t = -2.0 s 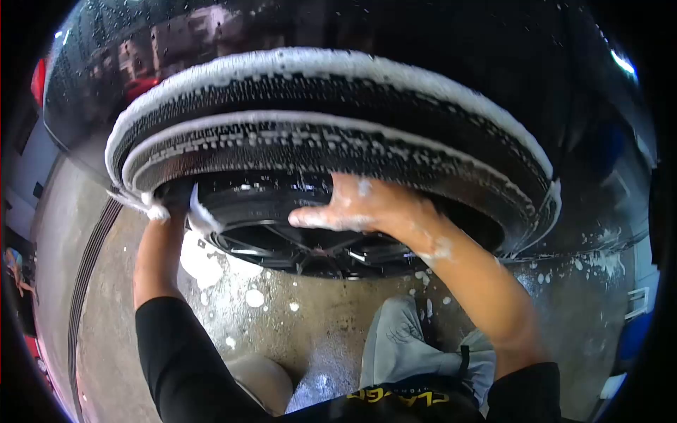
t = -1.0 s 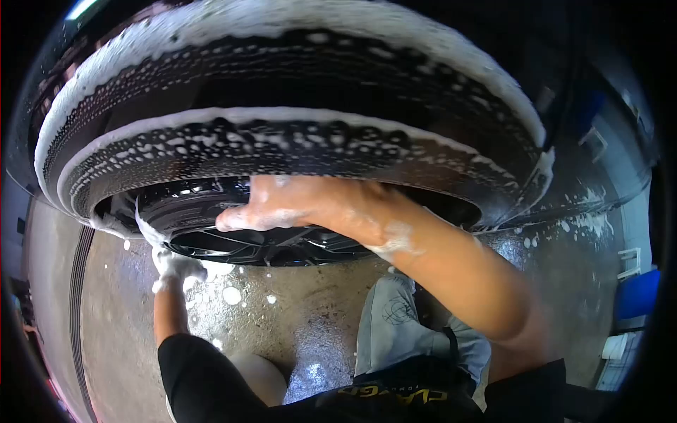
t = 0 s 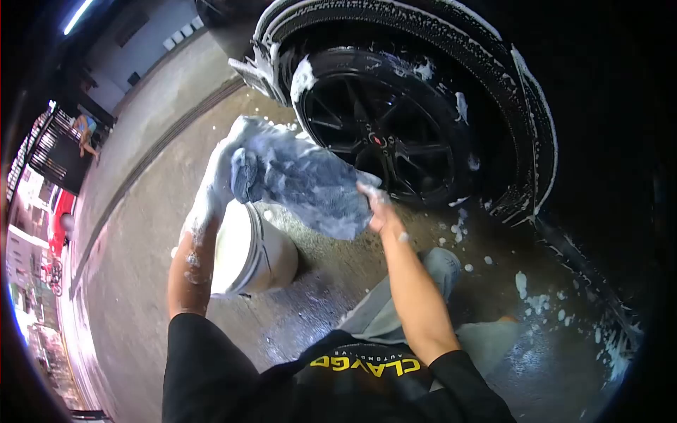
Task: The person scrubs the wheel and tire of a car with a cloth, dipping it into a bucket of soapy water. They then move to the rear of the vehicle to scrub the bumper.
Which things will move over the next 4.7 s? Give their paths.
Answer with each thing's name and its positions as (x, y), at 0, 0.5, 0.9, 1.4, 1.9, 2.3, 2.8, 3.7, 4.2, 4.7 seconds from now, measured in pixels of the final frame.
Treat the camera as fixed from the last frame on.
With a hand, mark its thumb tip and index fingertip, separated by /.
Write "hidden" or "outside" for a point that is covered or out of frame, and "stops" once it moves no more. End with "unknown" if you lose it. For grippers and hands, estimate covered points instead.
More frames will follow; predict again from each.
soapy blue-grey cloth: (299, 178) (264, 192) (230, 248) (234, 189) (332, 105) (329, 108) (347, 173) (348, 105) (339, 96) (311, 96)
left hand: (243, 137)/(262, 132) (234, 192)/(240, 181) (233, 240)/(238, 236) (221, 174)/(215, 170) (341, 98)/(339, 93) (338, 111)/(334, 98) (338, 145)/(339, 148) (334, 93)/(346, 92) (338, 86)/(340, 81) (324, 94)/(319, 90)
right hand: (359, 178)/(347, 181) (286, 146)/(295, 137) (413, 90)/(413, 55) (412, 93)/(425, 56) stops

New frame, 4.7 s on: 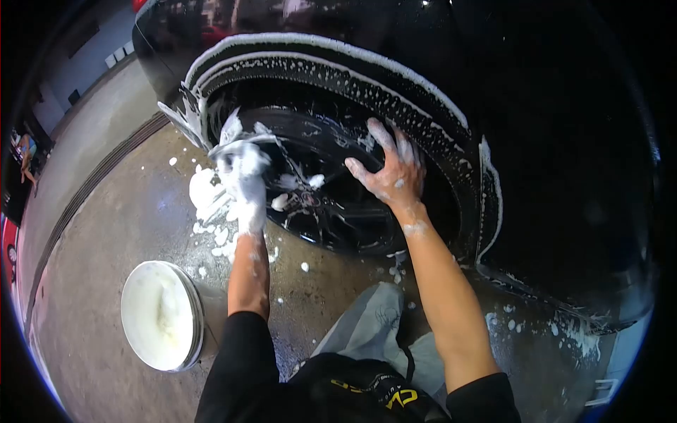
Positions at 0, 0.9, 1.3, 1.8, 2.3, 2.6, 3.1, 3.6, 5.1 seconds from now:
soapy blue-grey cloth: (242, 161) (296, 164) (285, 200) (321, 195) (307, 169) (294, 203) (306, 172) (357, 201) (288, 254)
left hand: (255, 159)/(251, 153) (310, 174)/(315, 164) (294, 208)/(300, 197) (341, 191)/(336, 184) (298, 146)/(303, 143) (287, 182)/(291, 180) (313, 146)/(320, 152) (368, 192)/(364, 183) (267, 251)/(273, 232)
right hand: (351, 164)/(372, 122) (360, 173)/(375, 126) (361, 175)/(378, 128) (361, 171)/(379, 127) (362, 170)/(381, 124) (360, 169)/(381, 124) (358, 164)/(379, 119) (361, 171)/(381, 123) (361, 168)/(380, 125)

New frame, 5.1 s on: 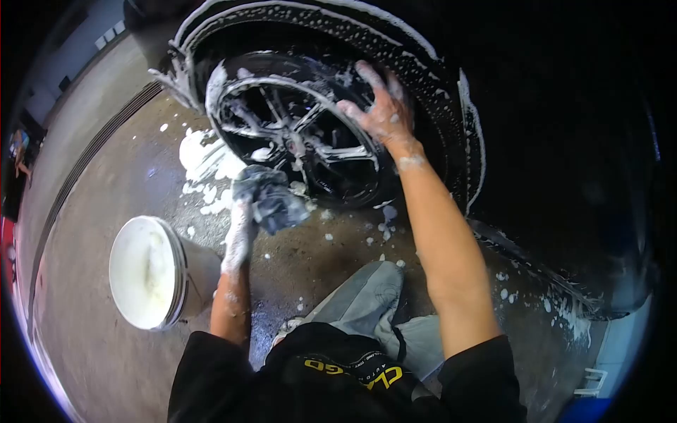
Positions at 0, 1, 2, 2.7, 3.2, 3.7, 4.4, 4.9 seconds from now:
soapy blue-grey cloth: (270, 198) (343, 157) (262, 202) (303, 136) (284, 166) (295, 200) (371, 187) (345, 192)
left hand: (248, 193)/(255, 177) (355, 156)/(351, 144) (249, 173)/(252, 162) (282, 109)/(306, 114) (290, 159)/(296, 154) (292, 180)/(299, 178) (377, 175)/(376, 172) (354, 198)/(357, 179)
right hand: (341, 106)/(361, 65) (353, 101)/(349, 75) (350, 106)/(365, 71) (349, 107)/(367, 70) stops

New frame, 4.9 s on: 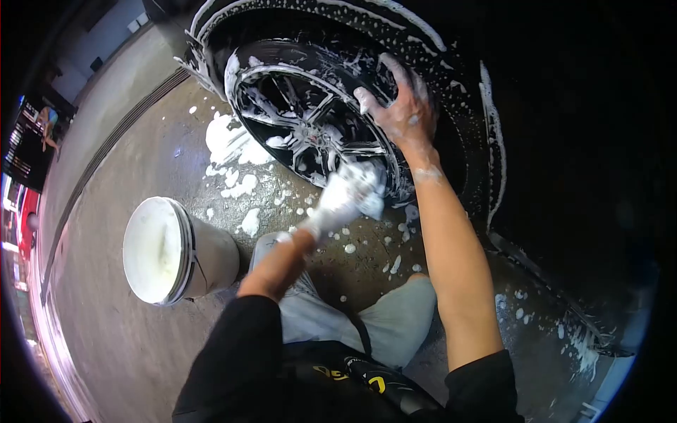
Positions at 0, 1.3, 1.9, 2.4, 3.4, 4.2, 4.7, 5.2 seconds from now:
soapy blue-grey cloth: (360, 188) (381, 208) (387, 212) (379, 224) (338, 177) (359, 195) (349, 210) (331, 197)
left hand: (369, 195)/(374, 176) (382, 203)/(380, 191) (395, 207)/(389, 198) (372, 222)/(373, 209) (348, 188)/(350, 172) (365, 188)/(362, 186) (335, 198)/(341, 193) (346, 197)/(346, 200)

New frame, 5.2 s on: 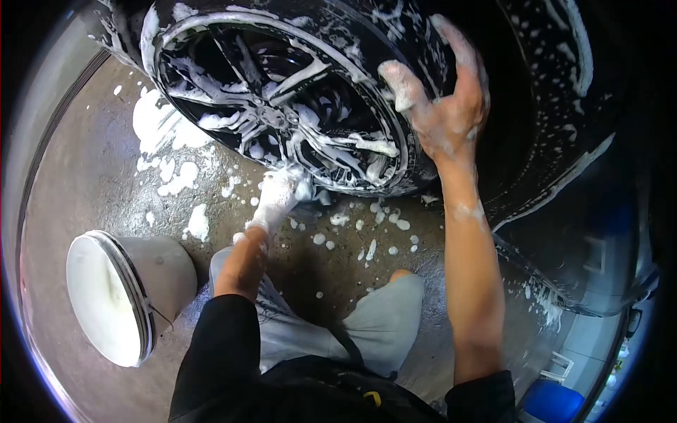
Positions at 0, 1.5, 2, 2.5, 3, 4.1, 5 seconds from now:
soapy blue-grey cloth: (293, 185) (326, 197) (295, 189) (257, 142) (183, 215) hidden (223, 86)
left hand: (312, 184)/(311, 186) (321, 178)/(321, 170) (281, 164)/(286, 164) (260, 121)/(255, 115) (187, 182)/(166, 183) (125, 295)/(124, 285) (129, 7)/outside
right hand: (384, 71)/(438, 24) (385, 73)/(440, 26) (392, 70)/(446, 23) (381, 80)/(424, 30) (389, 80)/(435, 27) (278, 136)/(271, 73) (254, 161)/(271, 120)

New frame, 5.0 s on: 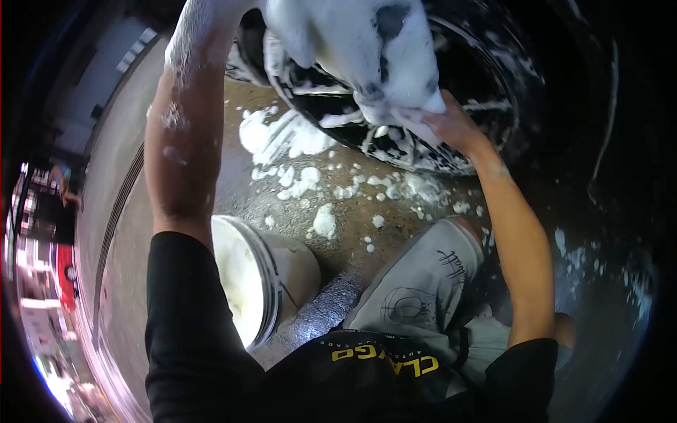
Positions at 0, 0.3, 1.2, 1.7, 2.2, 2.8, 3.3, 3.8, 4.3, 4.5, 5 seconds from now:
soapy blue-grey cloth: (376, 53) (430, 179) (401, 164) (385, 166) (415, 192) (401, 153) (396, 150) (383, 138) (346, 187) (371, 182) (382, 186)
left hand: outside (436, 184)/(439, 152) (407, 157)/(396, 142) (365, 157)/(369, 146) (397, 174)/(400, 166) (404, 133)/(394, 124) (386, 140)/(372, 139) (362, 111)/(367, 107) (323, 176)/(329, 177) (344, 179)/(345, 171) (349, 174)/(362, 170)
right hand: (399, 120)/(401, 95) (452, 183)/(440, 182) (494, 97)/(481, 76) (489, 110)/(483, 86) (501, 110)/(494, 85) (496, 91)/(498, 59) (490, 81)/(496, 54) (501, 78)/(498, 61) (505, 79)/(500, 64) (427, 144)/(414, 129) (399, 166)/(395, 157)

